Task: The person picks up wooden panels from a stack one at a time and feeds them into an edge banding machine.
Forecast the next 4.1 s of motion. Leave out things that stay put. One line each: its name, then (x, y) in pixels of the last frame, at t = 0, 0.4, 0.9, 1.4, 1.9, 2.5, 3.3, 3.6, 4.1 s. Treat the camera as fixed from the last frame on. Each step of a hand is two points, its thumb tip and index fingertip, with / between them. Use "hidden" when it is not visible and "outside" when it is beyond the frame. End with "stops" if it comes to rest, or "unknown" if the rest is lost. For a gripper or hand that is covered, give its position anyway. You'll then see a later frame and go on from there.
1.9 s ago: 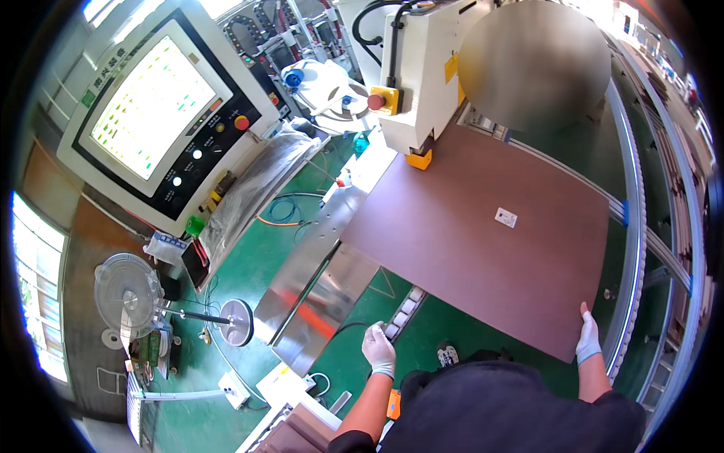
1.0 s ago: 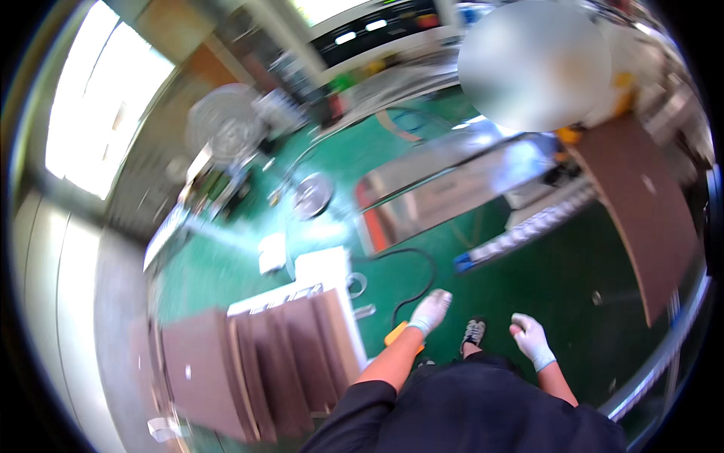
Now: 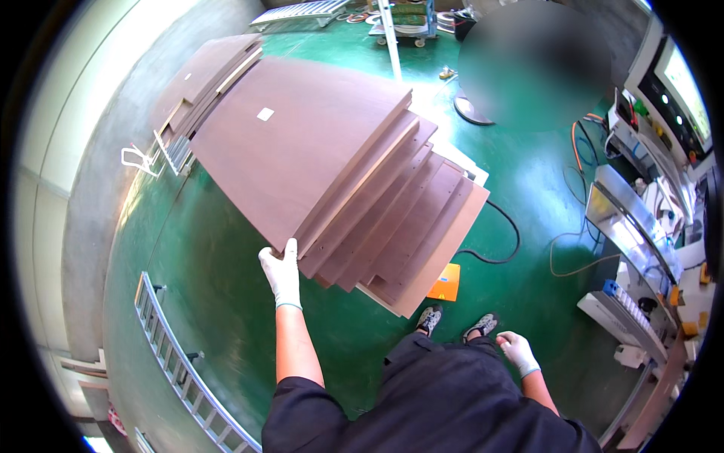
brown wooden panel with white label: (290, 138) (274, 135) (268, 161) (326, 238) (440, 237) (610, 332) (618, 347) (634, 333) (643, 333)
left hand: (283, 240)/(273, 250) (269, 234)/(277, 247) (340, 274)/(344, 284) (237, 338)/(245, 321) (265, 256)/(268, 268) (476, 152)/(475, 147) (572, 208)/(571, 186) (591, 200)/(587, 172) (615, 221)/(612, 196)
right hand: (500, 340)/(500, 337) (500, 324)/(500, 321) (443, 299)/(439, 292) (519, 246)/(508, 245) (569, 301)/(559, 299) (524, 442)/(520, 433) (485, 445)/(488, 436) (492, 430)/(491, 416) (506, 444)/(500, 437)

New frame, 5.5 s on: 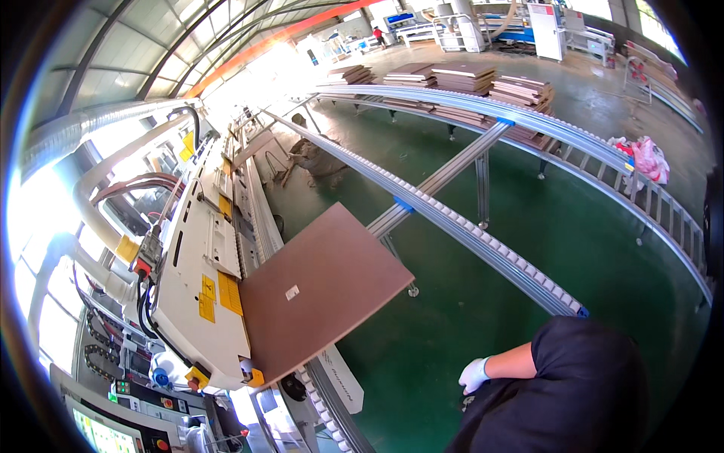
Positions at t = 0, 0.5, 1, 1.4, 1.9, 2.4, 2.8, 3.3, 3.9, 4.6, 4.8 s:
right hand: (464, 394)/(468, 386) (481, 377)/(487, 370) (468, 416)/(469, 409) (489, 396)/(489, 397) (489, 444)/(489, 435) unknown

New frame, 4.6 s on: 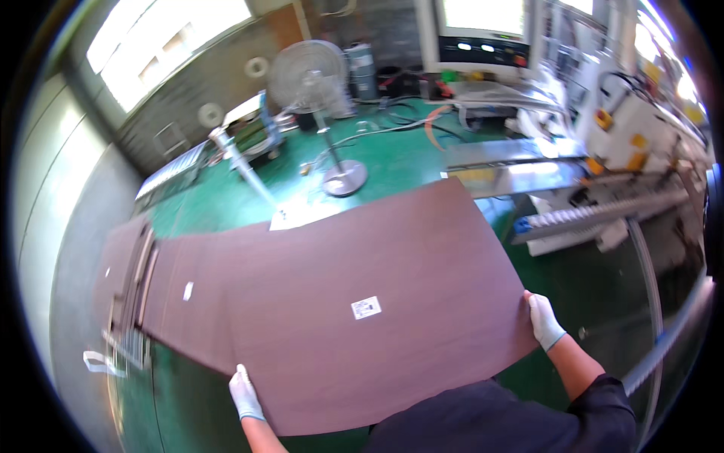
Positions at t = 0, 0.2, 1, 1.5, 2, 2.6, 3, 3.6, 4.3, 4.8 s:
brown wooden panel with white label: (366, 306) (409, 274) (552, 275) (552, 263) (566, 241) (596, 201) (596, 245) (656, 221) stops
left hand: (239, 365)/(252, 376) (240, 300)/(251, 314) (453, 207)/(445, 211) (426, 200)/(417, 201) (450, 176)/(447, 164) (487, 170)/(476, 156) (496, 172)/(484, 156) (492, 168)/(482, 153) (349, 260)/(341, 246) (245, 352)/(221, 364)
right hand: (526, 293)/(519, 301) (549, 315)/(537, 316) (553, 437)/(550, 429) (526, 416)/(523, 414) (529, 396)/(522, 396) (576, 381)/(562, 396) (605, 370)/(598, 370) (545, 285)/(541, 292) (533, 355)/(530, 360) (469, 326)/(467, 323)

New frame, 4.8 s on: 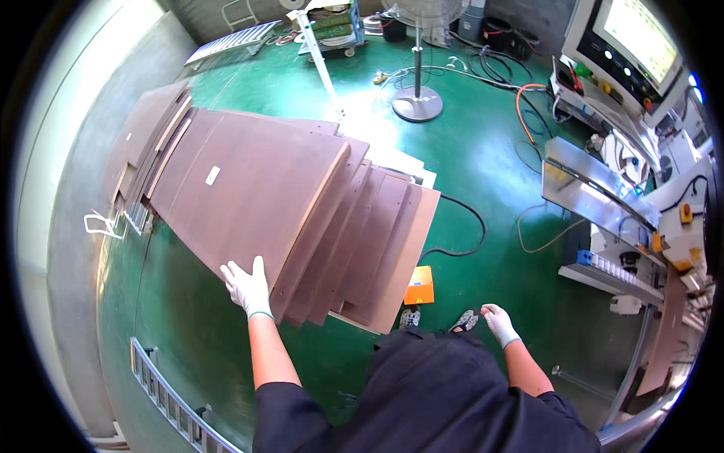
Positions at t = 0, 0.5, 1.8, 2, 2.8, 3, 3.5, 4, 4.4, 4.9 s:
long brown wooden panel with groove: (238, 190) (241, 191) (243, 247) (247, 249) (290, 292) (304, 285) (433, 261) (590, 249) (623, 273) (651, 261)
left hand: (257, 260)/(226, 265) (252, 279)/(259, 284) (234, 389)/(239, 364) (286, 358)/(300, 339) (230, 401)/(241, 394) (226, 388)/(240, 384) (239, 327)/(251, 320) (361, 183)/(371, 188) (442, 185)/(444, 191) (481, 207)/(479, 213)
right hand: (485, 313)/(483, 309) (491, 337)/(486, 337) (387, 320)/(389, 317) (361, 298)/(360, 295) (388, 231)/(374, 237) (402, 221)/(398, 229) (510, 266)/(503, 260) (575, 332)/(560, 314) (591, 331)/(580, 325) (583, 327)/(575, 322)

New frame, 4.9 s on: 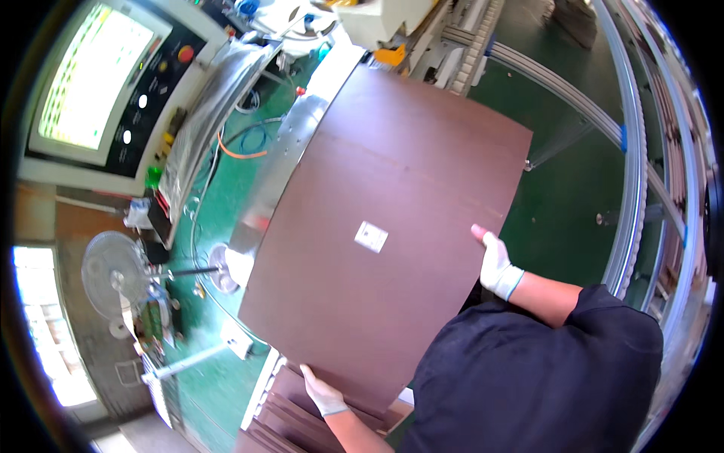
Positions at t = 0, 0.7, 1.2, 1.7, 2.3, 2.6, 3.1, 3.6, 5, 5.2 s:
long brown wooden panel with groove: (382, 230) (407, 171) (438, 104) (507, 56) stops
brown wooden panel with drilled holes: outside outside outside outside outside outside outside outside (307, 449) (298, 421)
left hand: (301, 367)/(310, 352) (356, 292)/(331, 289) (402, 347)/(399, 353) (373, 348)/(364, 343) outside outside outside outside/(331, 452) outside (341, 435)/(350, 431)
right hand: (475, 231)/(467, 230) (504, 169)/(483, 176) (503, 151)/(485, 153) (409, 241)/(404, 244) (373, 242)/(377, 244) (375, 234)/(379, 235) (370, 206)/(373, 204) (364, 224)/(368, 217) (335, 386)/(345, 372) (365, 337)/(375, 324)

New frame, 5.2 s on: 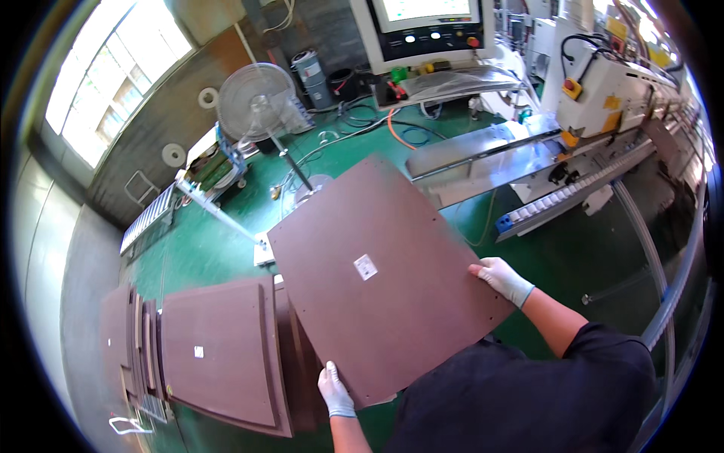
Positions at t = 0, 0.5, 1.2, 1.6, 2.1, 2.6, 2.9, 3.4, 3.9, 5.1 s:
brown wooden panel with drilled holes: (379, 277) (472, 226) (525, 210) (540, 231) (553, 210) (572, 199) (580, 198) (618, 154) stops
left hand: (328, 364)/(339, 369) (379, 301)/(383, 305) (470, 302)/(468, 312) (460, 315)/(453, 325) (419, 224)/(409, 205) (415, 233)/(406, 209) (415, 233)/(404, 210) (418, 238)/(400, 216) (300, 370)/(290, 370) (261, 393)/(243, 397)
right hand: (469, 268)/(471, 273) (541, 261)/(533, 267) (533, 303)/(519, 297) (538, 334)/(531, 326) (563, 312)/(556, 310) (603, 290)/(593, 290) (619, 278)/(612, 278) (544, 201)/(547, 194) (494, 224)/(499, 226) (459, 339)/(459, 338)

